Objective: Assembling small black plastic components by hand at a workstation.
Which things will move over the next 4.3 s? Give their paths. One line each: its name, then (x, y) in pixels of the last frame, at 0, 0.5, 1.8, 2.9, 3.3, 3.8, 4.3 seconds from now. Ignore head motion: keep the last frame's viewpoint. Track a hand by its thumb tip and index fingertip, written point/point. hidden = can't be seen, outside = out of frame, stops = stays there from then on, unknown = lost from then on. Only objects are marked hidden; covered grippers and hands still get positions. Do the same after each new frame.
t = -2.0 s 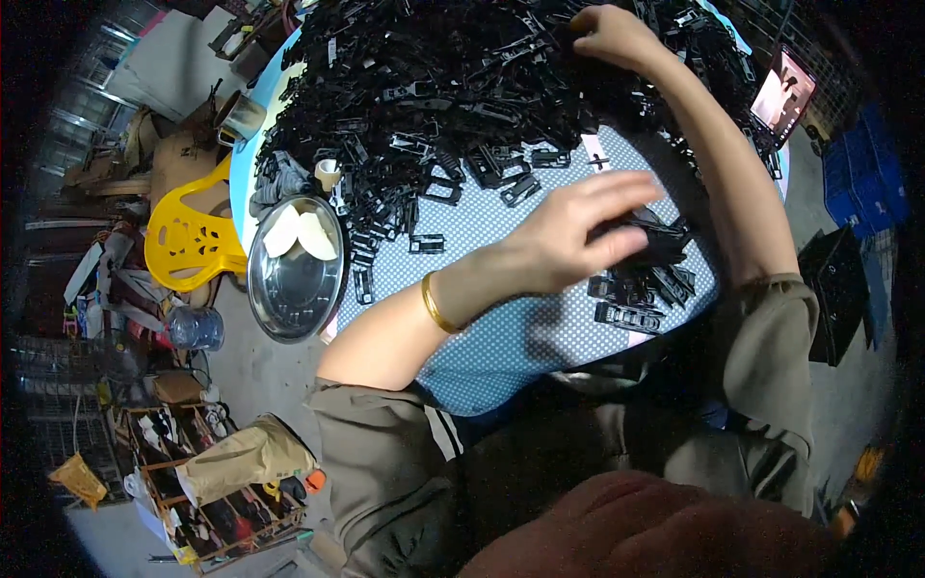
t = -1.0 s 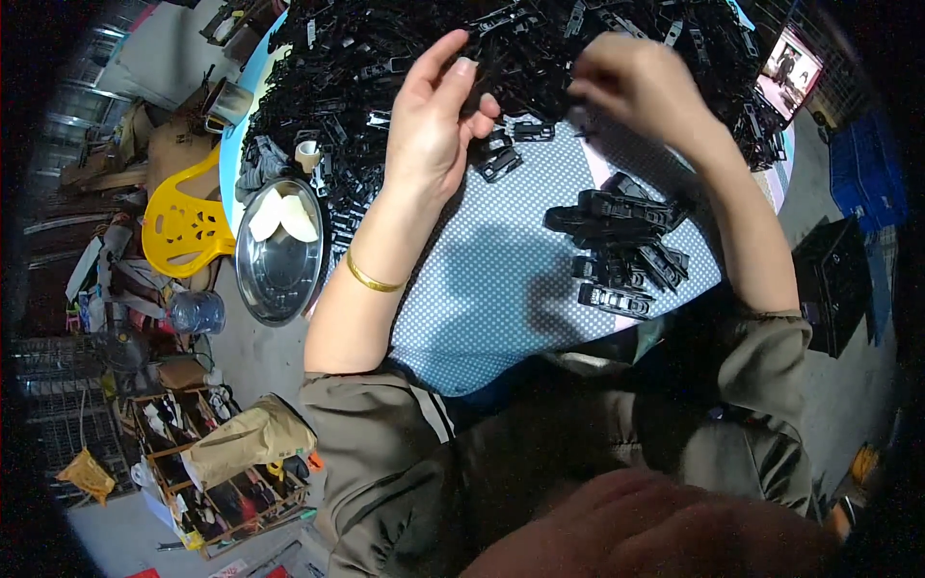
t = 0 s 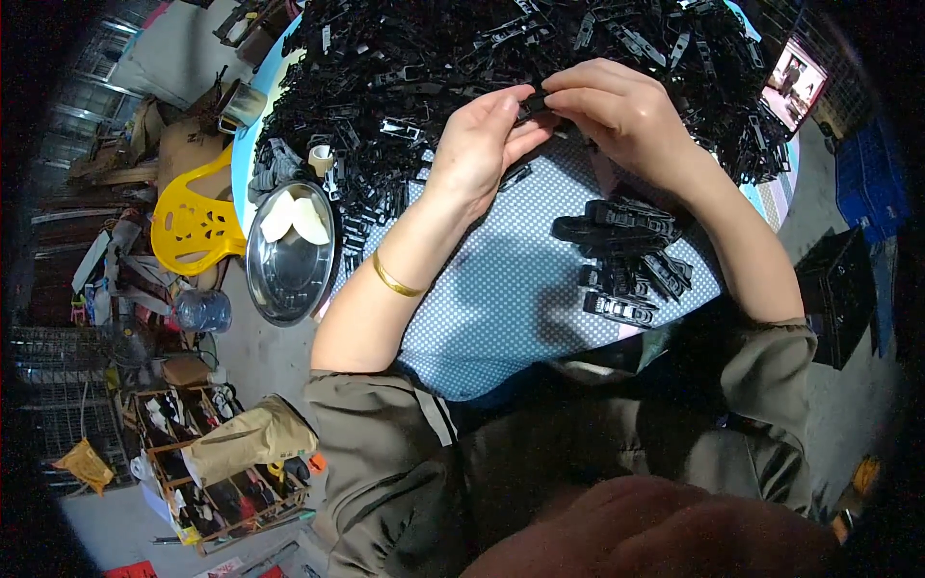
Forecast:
black plastic lever piece: (529, 104) (538, 109) (566, 89) (538, 99) (633, 243) (624, 248) hidden
black plastic buckle frame: (538, 107) hidden (552, 114) (546, 110) (635, 247) hidden hidden
black plastic lever piece: hidden hidden hidden hidden hidden (521, 81) (468, 65)
black plastic buckle frame: (515, 175) (515, 175) (515, 175) (515, 175) (515, 175) (503, 169) (492, 164)
left hand: (505, 93)/(529, 91) (522, 94)/(541, 82) (526, 108)/(547, 97) (542, 105)/(539, 71) (624, 252)/(657, 222) (525, 90)/(539, 88) (457, 66)/(473, 79)
right hand: (570, 116)/(557, 98) (565, 117)/(546, 101) (571, 97)/(578, 76) (578, 88)/(557, 80) (655, 55)/(648, 34) (548, 98)/(534, 77) (521, 193)/(497, 177)

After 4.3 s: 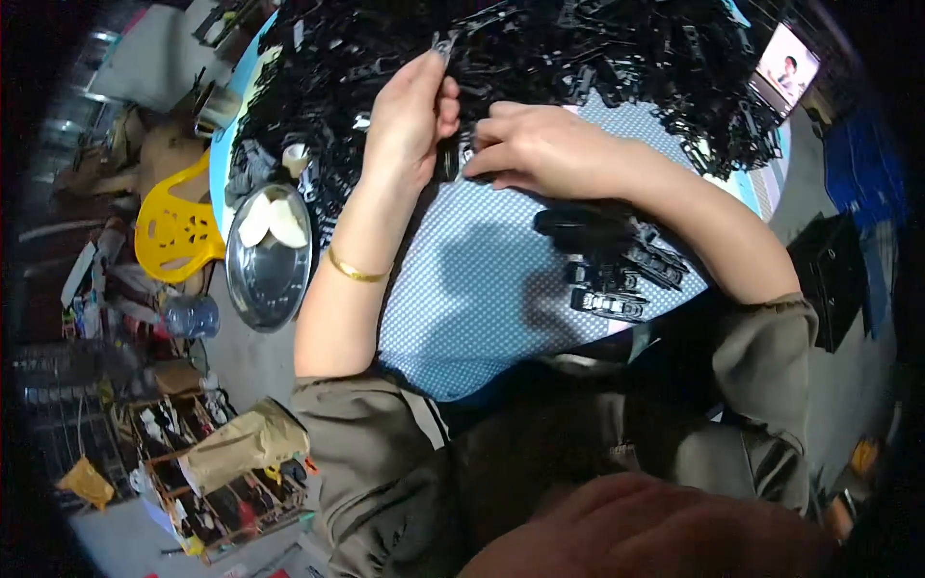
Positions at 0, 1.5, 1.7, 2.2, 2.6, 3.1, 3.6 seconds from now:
black plastic lever piece: (441, 53) (513, 86) (520, 82) (517, 87) (519, 99) (561, 138) (567, 142)
black plastic buckle frame: (468, 156) (540, 87) (525, 88) (525, 95) (529, 107) (566, 147) (571, 152)
left hand: (429, 55)/(447, 68) (500, 91)/(508, 73) (490, 83)/(499, 66) (507, 97)/(500, 65) (519, 99)/(507, 71) (555, 139)/(556, 111) (561, 147)/(564, 126)
right hand: (500, 185)/(475, 170) (553, 61)/(556, 56) (543, 79)/(551, 74) (540, 90)/(559, 87) (606, 16)/(611, 19) (550, 16)/outside (550, 10)/outside

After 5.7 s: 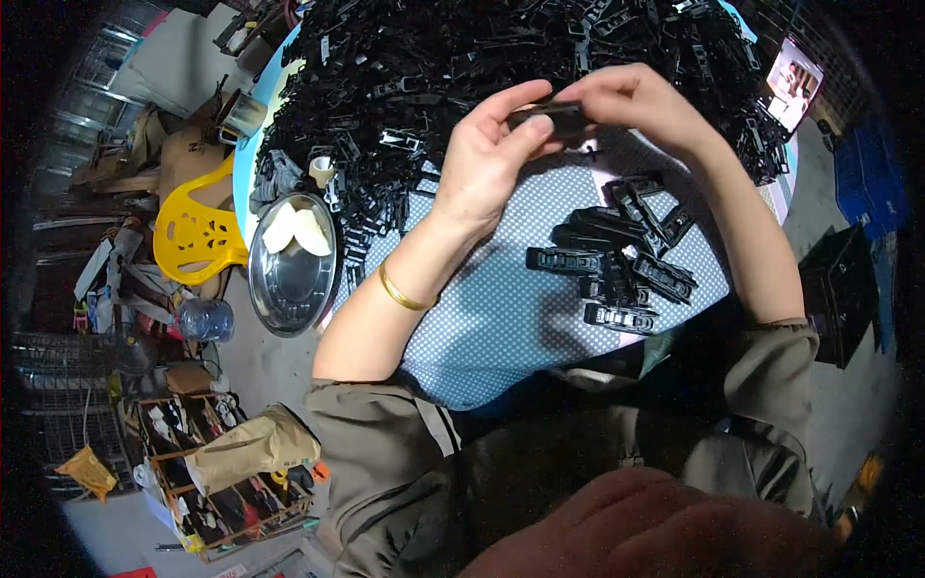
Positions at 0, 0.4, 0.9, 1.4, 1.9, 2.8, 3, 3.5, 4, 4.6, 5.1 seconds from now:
black plastic lever piece: (546, 116) (579, 185) stops
black plastic buckle frame: (555, 127) (580, 188) stops
black plastic clip: hidden hidden (485, 76) (494, 70) (537, 99) (544, 106) (546, 107) (582, 147) (612, 192) hidden hidden
left hand: (554, 131)/(553, 95) (524, 111)/(527, 99) (481, 99)/(478, 67) (458, 74)/(469, 63) (518, 103)/(521, 84) (506, 96)/(524, 88) (522, 102)/(523, 81) (577, 151)/(579, 120) (605, 196)/(614, 162) (510, 104)/(523, 90) (521, 114)/(533, 97)
right hand: (583, 103)/(557, 97) (587, 90)/(583, 76) (712, 121)/(713, 106) (643, 125)/(620, 88) (561, 116)/(541, 74) (560, 108)/(575, 112) (556, 116)/(576, 118) (624, 30)/(635, 58) (533, 39)/(547, 27) (570, 87)/(563, 62) (561, 104)/(570, 94)

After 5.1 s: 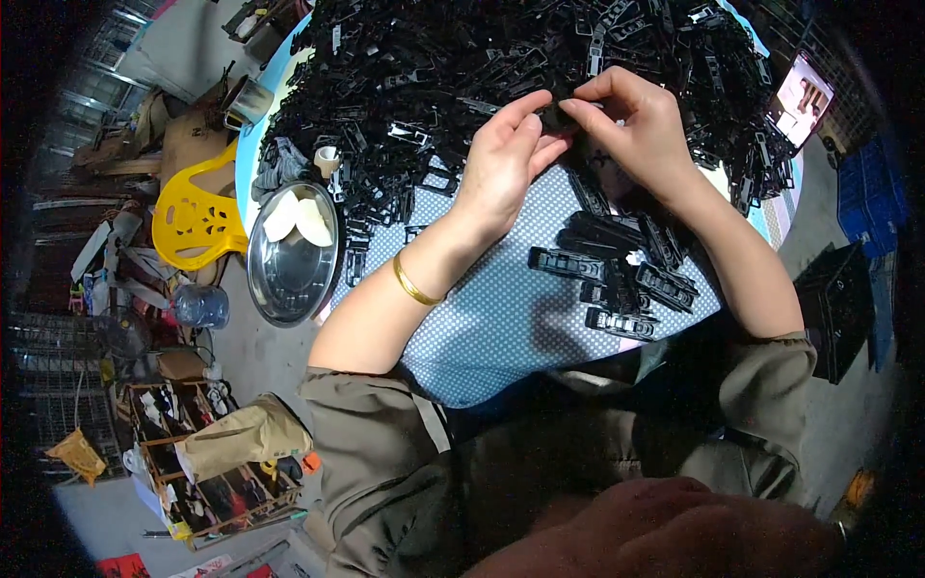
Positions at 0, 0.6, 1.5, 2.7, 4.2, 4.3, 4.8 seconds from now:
black plastic clip: (556, 114) (544, 112) (614, 217) hidden hidden hidden hidden
black plastic clip: hidden hidden (612, 114) (554, 110) (556, 113) (554, 119) (555, 127)
left hand: (532, 113)/(544, 97) (554, 123)/(552, 86) (616, 232)/(633, 187) (519, 102)/(536, 95) (531, 118)/(540, 98) (538, 124)/(546, 102) (552, 130)/(559, 103)
right hand: (572, 106)/(582, 96) (561, 115)/(563, 99) (627, 122)/(610, 98) (574, 117)/(565, 90) (580, 107)/(567, 91) (577, 113)/(570, 98) (574, 122)/(574, 102)

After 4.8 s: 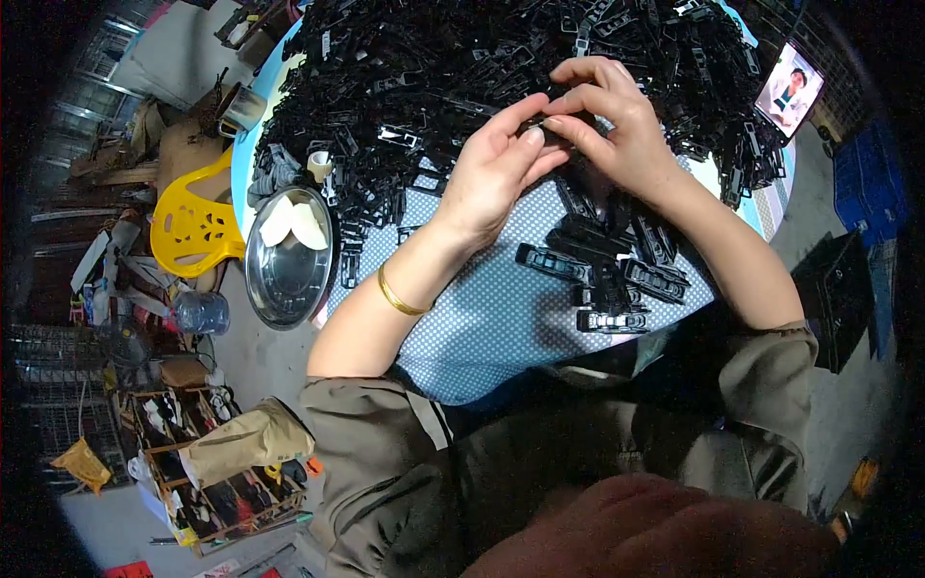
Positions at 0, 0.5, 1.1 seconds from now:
black plastic clip: (538, 124) (535, 111) (600, 232)
left hand: (535, 128)/(542, 101) (527, 116)/(521, 77) (603, 227)/(613, 183)

